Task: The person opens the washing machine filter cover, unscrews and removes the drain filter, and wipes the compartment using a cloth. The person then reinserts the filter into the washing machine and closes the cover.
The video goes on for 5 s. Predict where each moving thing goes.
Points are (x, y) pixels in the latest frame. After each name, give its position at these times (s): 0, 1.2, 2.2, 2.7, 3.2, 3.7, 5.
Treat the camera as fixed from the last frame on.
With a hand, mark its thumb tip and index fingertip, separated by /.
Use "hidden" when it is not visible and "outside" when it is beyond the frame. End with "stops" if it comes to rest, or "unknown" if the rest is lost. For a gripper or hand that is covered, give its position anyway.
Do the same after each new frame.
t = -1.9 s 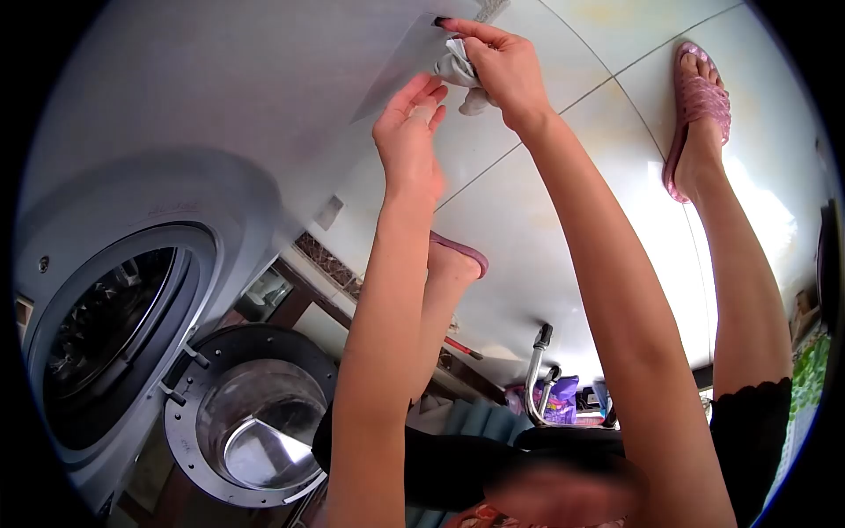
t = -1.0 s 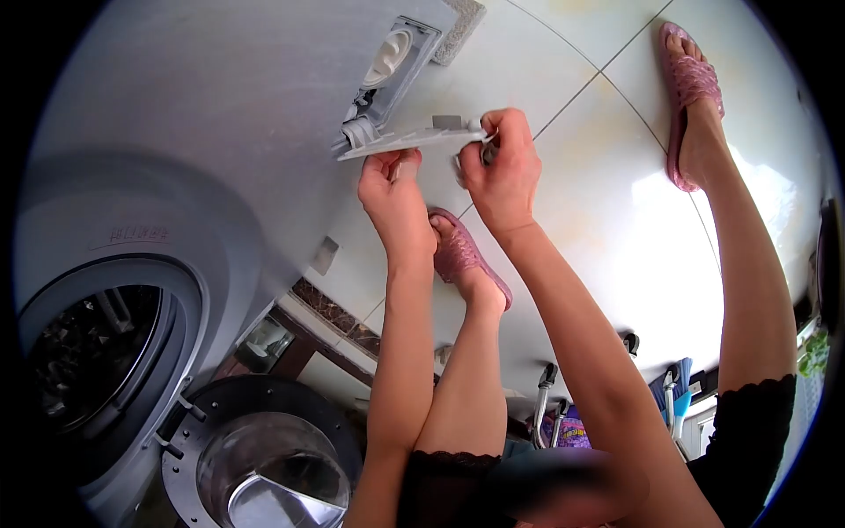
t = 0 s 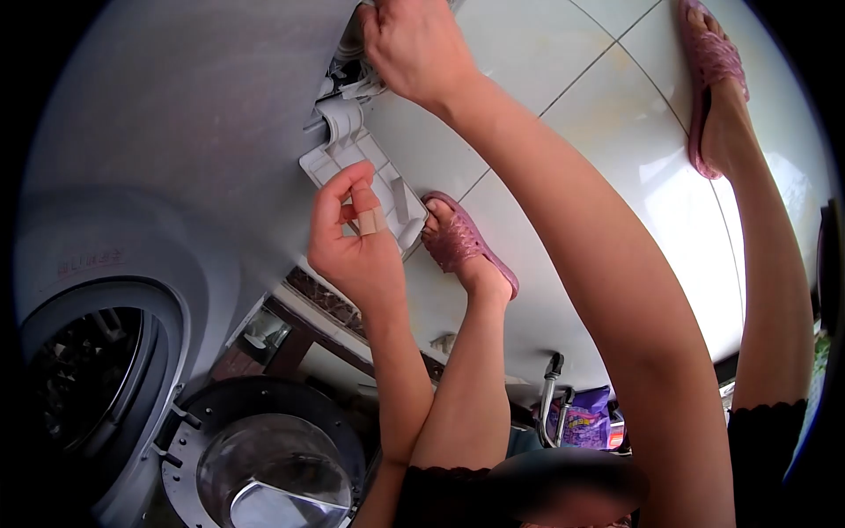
grey-white cloth: (362, 63) (515, 96) (454, 125) (438, 66) (416, 77) (389, 75) (513, 107)
hinged filter cover: (367, 182) (334, 180) stops
black drain hose: hidden (364, 94) (363, 72) (357, 70) (356, 69) (359, 72) (363, 79)
left hand: (357, 180)/(363, 167) (407, 153)/(380, 121) (399, 133)/(393, 77) (396, 132)/(399, 91) (397, 126)/(395, 93) (388, 135)/(376, 87) (401, 145)/(394, 92)
right hand: (359, 12)/(379, 33) (462, 125)/(402, 112) (402, 87)/(409, 84) (384, 6)/(365, 34) (365, 16)/(364, 42) (365, 12)/(385, 25) (462, 55)/(484, 57)

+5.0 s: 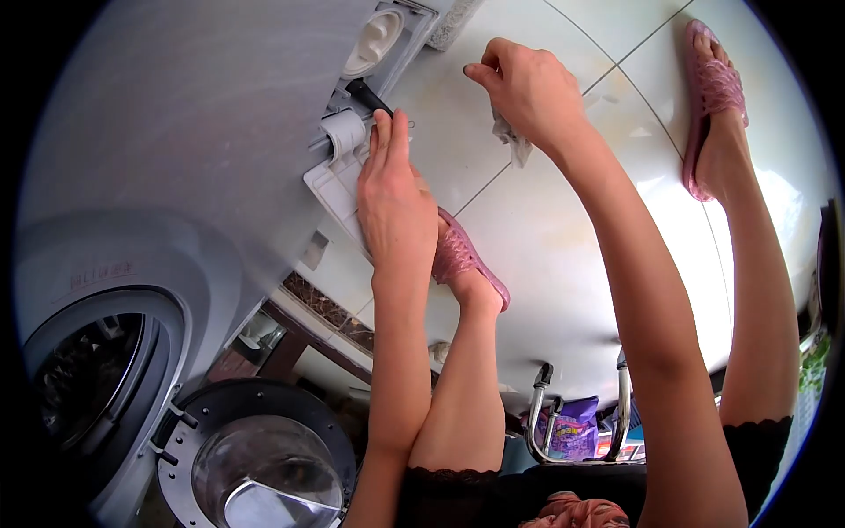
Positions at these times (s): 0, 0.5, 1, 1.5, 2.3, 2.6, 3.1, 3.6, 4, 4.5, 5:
grey-white cloth: (512, 135) (549, 100) stops
white drain filter: (375, 41) (364, 54) (367, 47) (383, 36) (364, 54) (369, 54) (363, 67) (371, 50) (364, 59) (370, 50) (377, 43)
black drain hose: (368, 98) (366, 97) (357, 97) (356, 101) (353, 109) (351, 116) (364, 113) stops
left hand: (403, 164)/(397, 113) (415, 170)/(401, 116) (446, 158)/(419, 139) (365, 131)/(353, 87) (406, 168)/(381, 128) (407, 172)/(385, 135) (423, 168)/(405, 130) (423, 171)/(408, 132) (433, 162)/(417, 122) (428, 179)/(413, 141) (428, 175)/(413, 137)
right hand: (466, 77)/(486, 80) (385, 18)/(396, 41) (373, 22)/(382, 40) (372, 38)/(377, 67) (377, 54)/(393, 60) (390, 60)/(406, 64) (365, 44)/(370, 56) (373, 35)/(360, 60) (368, 38)/(385, 54) (373, 34)/(369, 58) (405, 51)/(413, 61)

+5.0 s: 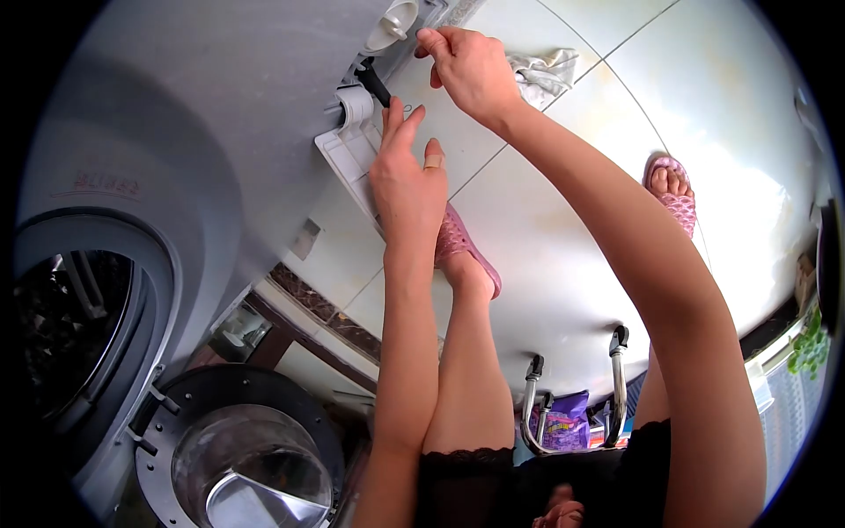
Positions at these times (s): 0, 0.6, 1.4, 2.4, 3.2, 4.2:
grey-white cloth: (545, 75) (545, 75) (555, 66) (707, 142) hidden (702, 130)
white drain filter: (392, 25) (396, 41) (537, 96) (739, 125) (667, 110) (631, 133)
left hand: (432, 145)/(420, 110) (430, 144)/(418, 109) (424, 149)/(416, 117) (420, 146)/(415, 117) (426, 140)/(425, 113) (416, 139)/(424, 114)
right hand: (419, 32)/(422, 45) (409, 49)/(428, 44) (565, 109)/(568, 111) (737, 152)/(718, 150) (694, 134)/(690, 134) (653, 156)/(660, 165)

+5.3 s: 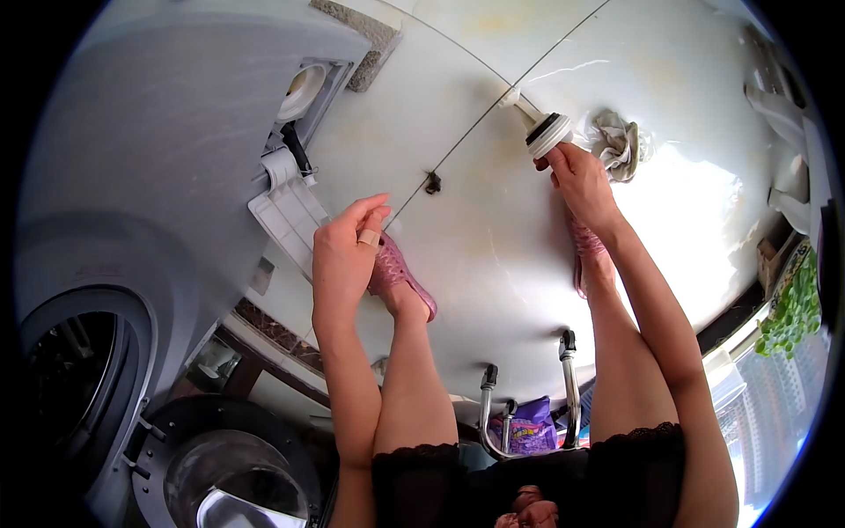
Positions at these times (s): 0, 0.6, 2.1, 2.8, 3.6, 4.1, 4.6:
grey-white cloth: (617, 144) (617, 144) (613, 136) (647, 179) (766, 332) (255, 456) (267, 489)
white drain filter: (541, 128) (567, 140) outside stops
dark lint clump: (433, 182) (433, 182) (431, 181) (402, 267) (325, 409) (347, 421) (309, 452)
left hand: (376, 213)/(381, 197) (400, 228)/(397, 218) (435, 190)/(424, 182) (397, 270)/(393, 254) (330, 406)/(328, 400) (350, 422)/(349, 418) (313, 444)/(314, 445)
right hand: (549, 147)/(545, 170) (566, 162)/(573, 175) (623, 170)/(623, 140) (675, 201)/(672, 175) unknown

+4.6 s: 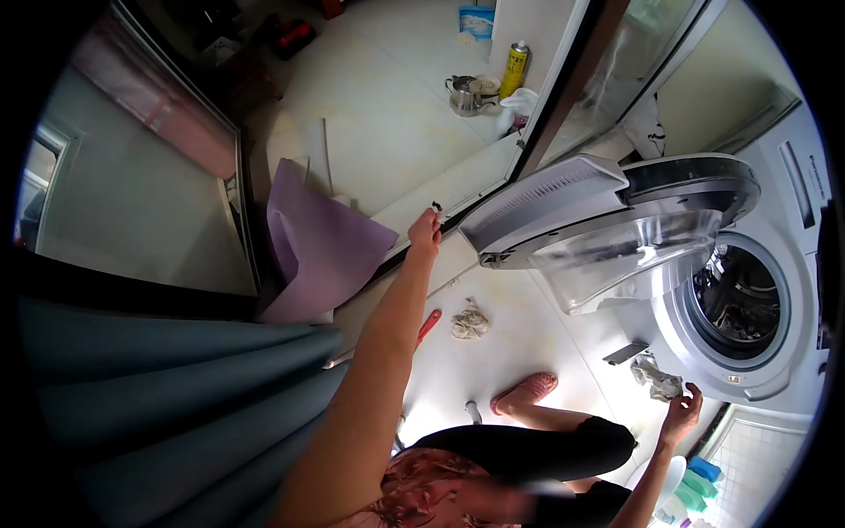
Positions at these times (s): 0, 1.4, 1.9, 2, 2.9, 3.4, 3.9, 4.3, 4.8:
grey-white cloth: (657, 379) (645, 391) (629, 418) (628, 421) (624, 409) (646, 382) (649, 371) stops
left hand: (433, 210)/(434, 213) (646, 385)/(642, 383) (631, 417)/(636, 411) (631, 416)/(637, 413) (632, 363)/(642, 357) stops
right hand: (683, 399)/(691, 385) (644, 395)/(640, 396) (632, 422)/(627, 412) (631, 420)/(627, 416) (629, 405)/(622, 402) (647, 384)/(652, 386) (646, 374)/(650, 375) (648, 375)/(655, 375) (650, 364)/(653, 364)

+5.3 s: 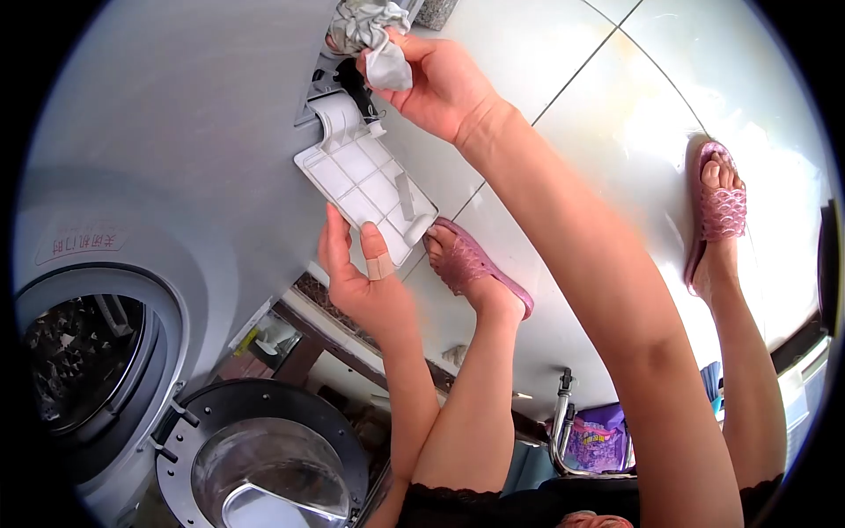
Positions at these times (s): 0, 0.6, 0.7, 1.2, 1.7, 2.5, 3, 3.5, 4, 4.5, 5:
grey-white cloth: (370, 37) (345, 42) (344, 43) (375, 42) (409, 44) (353, 36) (356, 36) (343, 41) (352, 39) (361, 38) (351, 64)
left hand: (365, 228)/(328, 207) (367, 228)/(332, 209) (370, 228)/(335, 206) (368, 230)/(331, 206) (367, 228)/(339, 206) (366, 228)/(334, 207) (365, 228)/(337, 207) (365, 230)/(340, 211) (370, 232)/(351, 208) stops
right hand: (382, 34)/(372, 35) (373, 36)/(357, 15) (377, 46)/(356, 16) (336, 30)/(315, 10) (415, 60)/(411, 31) (373, 44)/(381, 30) (352, 13)/(352, 22) (358, 36)/(344, 32) (362, 32)/(344, 23) (347, 7)/(341, 8) (361, 83)/(357, 66)

